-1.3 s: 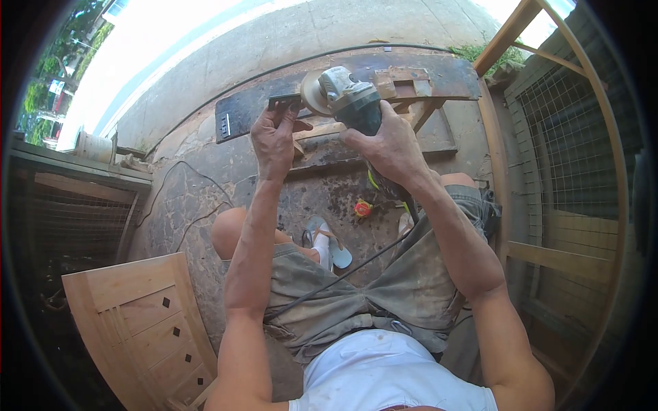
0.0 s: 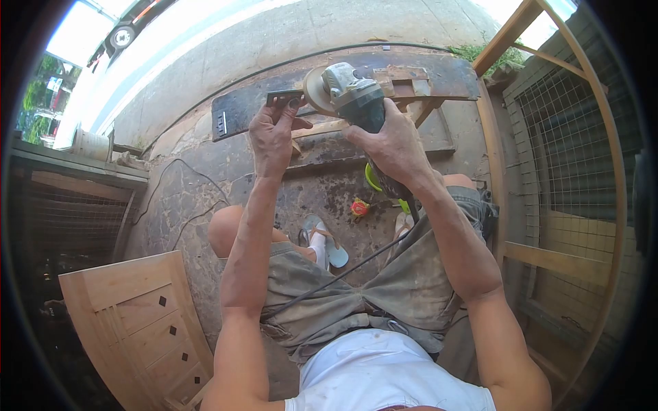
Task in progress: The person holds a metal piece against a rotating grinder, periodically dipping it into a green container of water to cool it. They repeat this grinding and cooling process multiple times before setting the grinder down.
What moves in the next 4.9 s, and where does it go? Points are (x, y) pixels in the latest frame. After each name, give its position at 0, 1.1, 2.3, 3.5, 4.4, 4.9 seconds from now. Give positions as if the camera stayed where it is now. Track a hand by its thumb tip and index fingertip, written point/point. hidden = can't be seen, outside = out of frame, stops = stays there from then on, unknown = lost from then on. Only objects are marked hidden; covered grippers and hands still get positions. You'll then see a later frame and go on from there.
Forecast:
angle grinder: (355, 98) (349, 97) (354, 98) (378, 93) (363, 97) (358, 99)
flat metal planer blade: (285, 99) (295, 105) (294, 101) (269, 97) (291, 98) (294, 100)
left hand: (295, 101)/(297, 95) (313, 105)/(317, 100) (307, 103)/(311, 98) (267, 102)/(274, 89) (300, 100)/(302, 94) (307, 102)/(308, 98)
right hand: (350, 131)/(369, 112) (346, 136)/(363, 116) (349, 134)/(367, 117) (368, 122)/(385, 108) (359, 131)/(378, 114) (355, 133)/(374, 117)

